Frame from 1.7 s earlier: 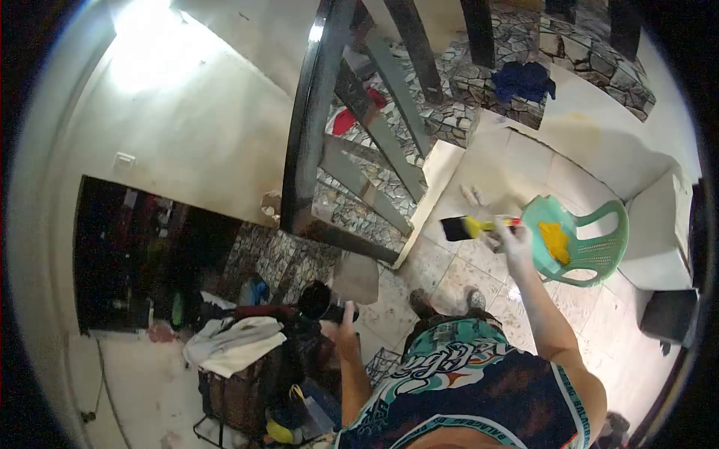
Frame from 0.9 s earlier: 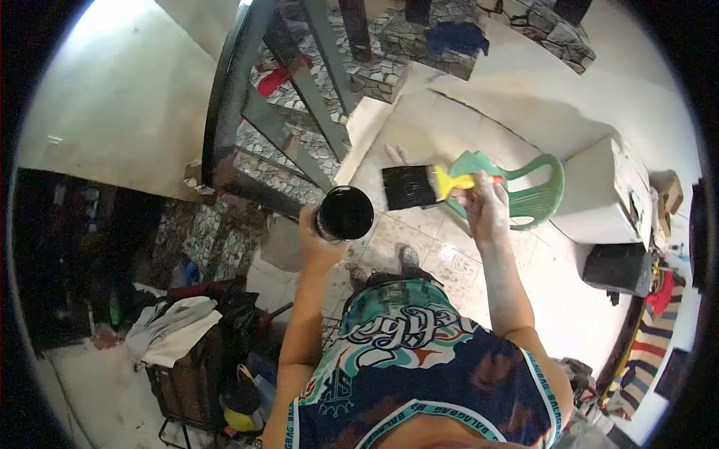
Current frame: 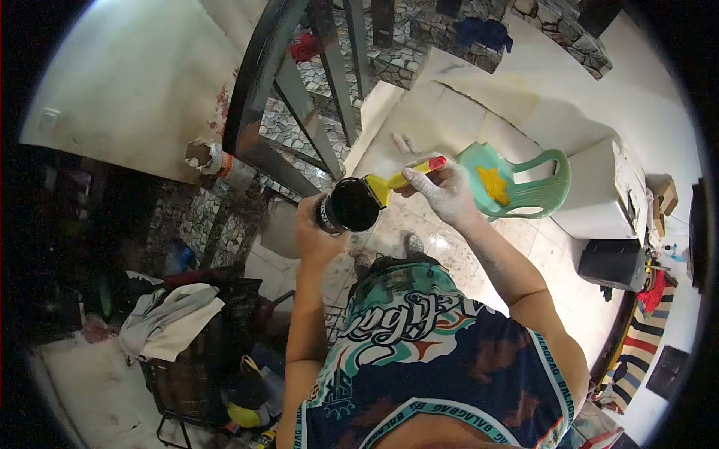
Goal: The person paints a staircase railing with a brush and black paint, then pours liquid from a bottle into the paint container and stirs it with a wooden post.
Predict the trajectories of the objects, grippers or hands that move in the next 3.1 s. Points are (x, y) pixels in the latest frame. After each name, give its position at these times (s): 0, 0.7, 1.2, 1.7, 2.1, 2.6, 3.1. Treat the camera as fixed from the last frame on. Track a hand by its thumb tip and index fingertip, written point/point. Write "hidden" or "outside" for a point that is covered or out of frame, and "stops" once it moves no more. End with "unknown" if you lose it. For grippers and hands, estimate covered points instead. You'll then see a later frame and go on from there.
paintbrush with yellow handle: (381, 189) (380, 184) (408, 167) (419, 171) (416, 170) (380, 173) (378, 157)
small can of black paint: (348, 207) (363, 195) (345, 183) (340, 187) (333, 190) (325, 188) (287, 189)
left hand: (348, 220)/(325, 197) (360, 208)/(340, 179) (356, 199)/(325, 173) (351, 205)/(324, 181) (347, 208)/(323, 187) (347, 204)/(321, 181) (310, 204)/(290, 187)
right hand: (406, 174)/(404, 170) (393, 185)/(397, 179) (447, 146)/(440, 149) (459, 156)/(454, 159) (455, 153)/(448, 158) (424, 155)/(421, 160) (421, 150)/(412, 154)

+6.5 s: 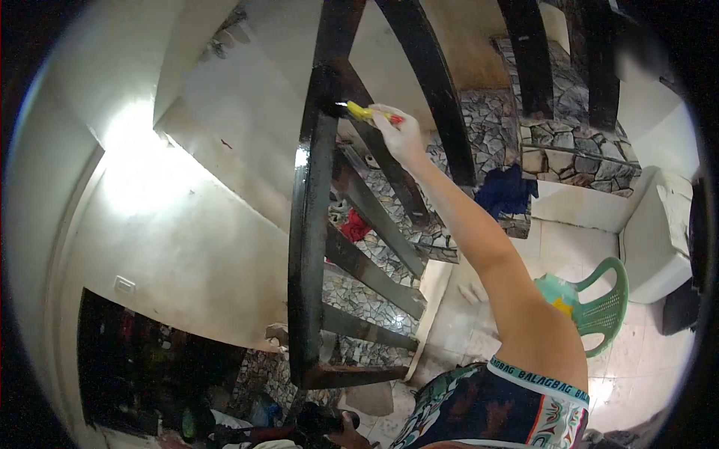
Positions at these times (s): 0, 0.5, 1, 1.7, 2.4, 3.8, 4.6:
paintbrush with yellow handle: (357, 110) (342, 173) (351, 103) (329, 204) (323, 189) (349, 231) (363, 168)
small can of black paint: hidden hidden (329, 415) (329, 419) (333, 425) (342, 403) (333, 413)
right hand: (374, 115)/(371, 109) (363, 184)/(357, 173) (366, 90)/(362, 90) (350, 199)/(344, 191) (343, 203)/(336, 187) (368, 223)/(362, 218) (383, 171)/(376, 163)

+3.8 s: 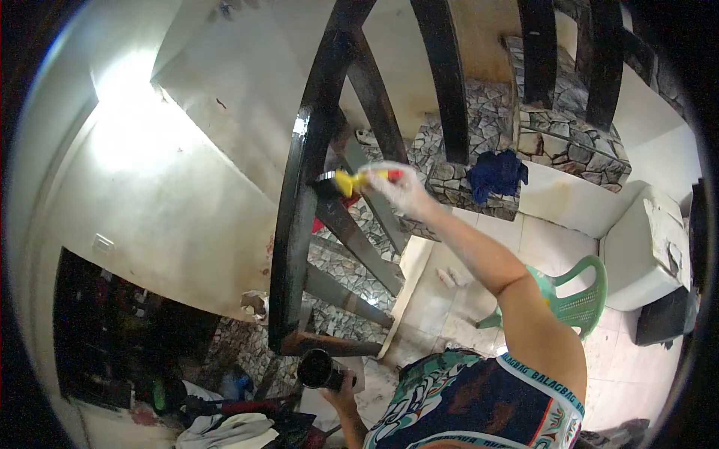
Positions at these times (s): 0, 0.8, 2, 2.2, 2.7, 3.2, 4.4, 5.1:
paintbrush with yellow handle: (347, 183) (369, 124) (340, 180) (355, 171) (351, 121) (328, 191) (333, 337) (326, 372)
small can of black paint: (321, 370) (312, 381) (325, 360) (330, 356) (331, 373) (331, 370) (333, 364) (335, 371)
left hand: (347, 370)/(333, 368) (337, 378)/(326, 376) (357, 366)/(339, 360) (361, 359)/(332, 352) (356, 374)/(341, 372) (360, 376)/(347, 372) (342, 375)/(317, 366) (340, 379)/(317, 370)
right hand: (368, 177)/(361, 172) (388, 129)/(381, 122) (357, 200)/(348, 186) (374, 175)/(366, 171) (367, 134)/(362, 122) (352, 193)/(343, 185) (347, 320)/(341, 315) (333, 373)/(330, 365)

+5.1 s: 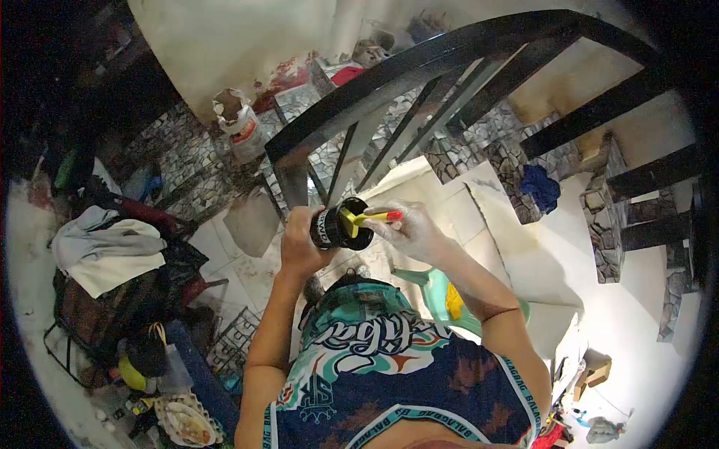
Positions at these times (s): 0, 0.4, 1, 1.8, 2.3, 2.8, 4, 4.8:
paintbrush with yellow handle: (358, 220) (373, 212) (414, 203) (462, 161) (490, 98) (507, 87) (513, 89) (594, 68)
small can of black paint: (342, 224) (333, 219) (338, 210) (355, 194) (345, 205) (318, 225) (335, 207) (345, 204)
left hand: (335, 237)/(323, 210) (329, 234)/(313, 208) (340, 229)/(320, 200) (378, 219)/(360, 194) (368, 230)/(350, 207) (343, 244)/(330, 232) (359, 231)/(344, 214) (369, 222)/(353, 207)
right hand: (371, 227)/(369, 215) (406, 196)/(400, 196) (456, 194)/(444, 194) (490, 173)/(480, 168) (499, 126)/(501, 110) (501, 114)/(512, 102) (503, 113)/(514, 100) (595, 80)/(595, 74)

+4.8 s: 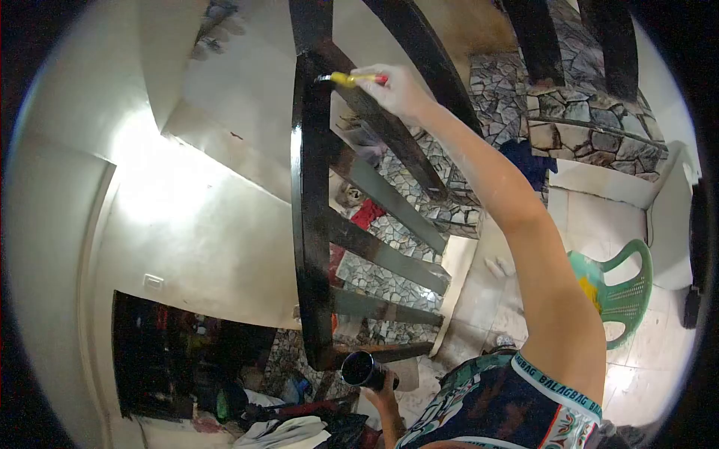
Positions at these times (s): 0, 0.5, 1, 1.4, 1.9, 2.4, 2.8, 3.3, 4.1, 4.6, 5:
paintbrush with yellow handle: (343, 80) (336, 58) (334, 255) (338, 170) (335, 331) (333, 228) (326, 353) (327, 324) (355, 315) (339, 361) (334, 353)
small can of black paint: (363, 372) (367, 370) (377, 354) (371, 367) (369, 392) (359, 406) (356, 410) (354, 415) (351, 419) (341, 419) (351, 417)
left hand: (386, 371)/(374, 367) (391, 370)/(379, 370) (401, 358)/(388, 353) (393, 367)/(378, 362) (390, 395)/(378, 392) (379, 408)/(370, 405) (374, 414)/(368, 410) (372, 419)/(363, 417) (364, 423)/(353, 418) (357, 421)/(340, 417) (367, 420)/(349, 417)
right hand: (359, 84)/(355, 76) (350, 74)/(347, 61) (355, 274)/(341, 262) (357, 171)/(352, 163) (357, 340)/(342, 333) (354, 238)/(346, 226) (345, 360)/(332, 355) (346, 329)/(336, 322) (362, 322)/(360, 309) (345, 369)/(349, 367) (335, 358)/(343, 348)

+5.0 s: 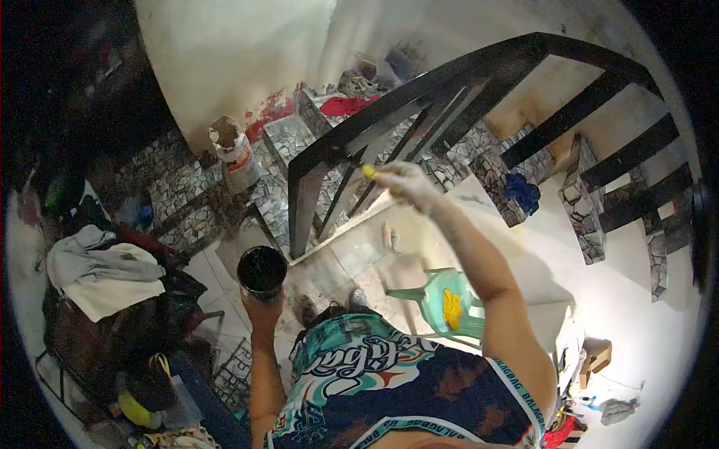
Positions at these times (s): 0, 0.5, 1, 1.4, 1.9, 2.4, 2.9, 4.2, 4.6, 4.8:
paintbrush with yellow handle: (368, 171) (375, 171) (323, 229) (341, 219) (347, 209) (333, 218) (329, 218) (385, 174) (343, 203) (405, 153)
small can of black paint: (262, 273) (254, 282) (252, 279) (259, 282) (226, 259) (221, 287) (222, 284) (235, 287) (231, 277) (233, 274)
left hand: (280, 286)/(260, 272) (264, 287)/(237, 276) (268, 289)/(244, 272) (259, 275)/(231, 262) (249, 260)/(234, 248) (250, 291)/(232, 283) (249, 293)/(231, 285) (257, 291)/(245, 283) (258, 282)/(246, 277) (260, 276)/(244, 270)
right hand: (379, 175)/(375, 175) (378, 187)/(380, 186) (335, 233)/(336, 229) (349, 231)/(348, 226) (356, 222)/(351, 220) (342, 226)/(332, 229) (338, 229)/(335, 223) (388, 189)/(386, 177) (362, 220)/(355, 203) (415, 175)/(414, 160)

